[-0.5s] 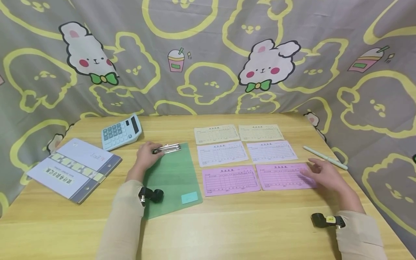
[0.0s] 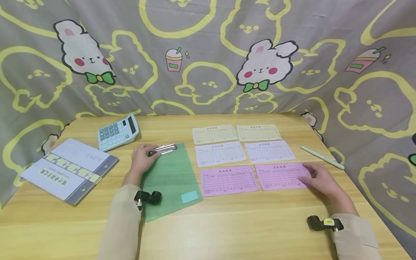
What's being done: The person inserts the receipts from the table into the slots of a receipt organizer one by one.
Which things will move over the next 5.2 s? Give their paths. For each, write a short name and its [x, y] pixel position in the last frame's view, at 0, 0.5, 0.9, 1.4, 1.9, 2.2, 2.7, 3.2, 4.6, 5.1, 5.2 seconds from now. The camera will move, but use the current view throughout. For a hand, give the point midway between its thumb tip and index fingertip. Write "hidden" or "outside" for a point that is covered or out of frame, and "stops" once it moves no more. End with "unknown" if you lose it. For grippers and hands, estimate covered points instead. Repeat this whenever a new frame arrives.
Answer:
pink receipt: [284, 176] [286, 175] [289, 175] [282, 158] [234, 154] [211, 154] [182, 164] [166, 166] [166, 159] stops
right hand: [303, 172] [304, 170] [311, 170] [311, 154] [259, 147] [235, 148] [204, 155] [187, 159] [184, 156] [182, 153] [182, 153]

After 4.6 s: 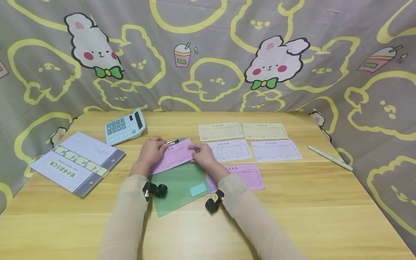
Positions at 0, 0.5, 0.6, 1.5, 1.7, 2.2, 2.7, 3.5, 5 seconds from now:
pink receipt: [239, 176] [239, 176] [239, 176] [239, 176] [239, 176] [239, 176] [235, 177] [238, 179] [197, 158]
right hand: [190, 153] [189, 150] [189, 150] [201, 149] [215, 154] [252, 165] [256, 172] [257, 171] [216, 150]

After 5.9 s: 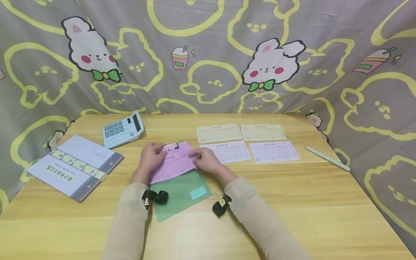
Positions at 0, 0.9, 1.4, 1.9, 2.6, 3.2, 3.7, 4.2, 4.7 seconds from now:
pink receipt: [173, 165] [171, 164] [172, 162] [171, 160] stops
right hand: [191, 160] [189, 165] [189, 161] [187, 158] [186, 155] [187, 153] stops

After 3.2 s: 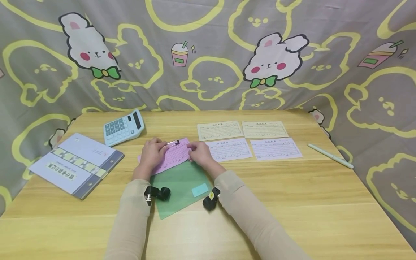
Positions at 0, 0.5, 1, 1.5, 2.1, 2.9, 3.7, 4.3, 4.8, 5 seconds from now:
right hand: [188, 151] [188, 150] [189, 151] [189, 150] [191, 150] [191, 148] [233, 138] [295, 138] [300, 146] [296, 147]

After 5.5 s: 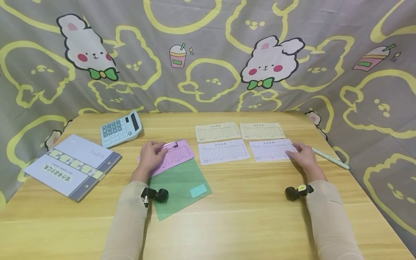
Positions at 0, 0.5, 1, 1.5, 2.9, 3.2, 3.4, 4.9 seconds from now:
white receipt: [272, 150] [272, 150] [272, 151] [276, 152] [230, 144] [209, 151] [200, 156] [170, 162]
right hand: [293, 148] [293, 149] [293, 149] [298, 150] [255, 143] [232, 148] [223, 151] [186, 161]

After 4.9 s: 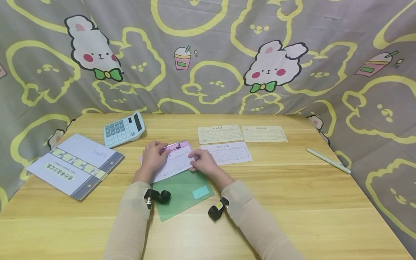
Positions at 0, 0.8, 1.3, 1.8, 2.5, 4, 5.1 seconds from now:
right hand: [189, 162] [187, 165] [187, 164] [187, 162] [185, 160] [216, 146] [247, 147]

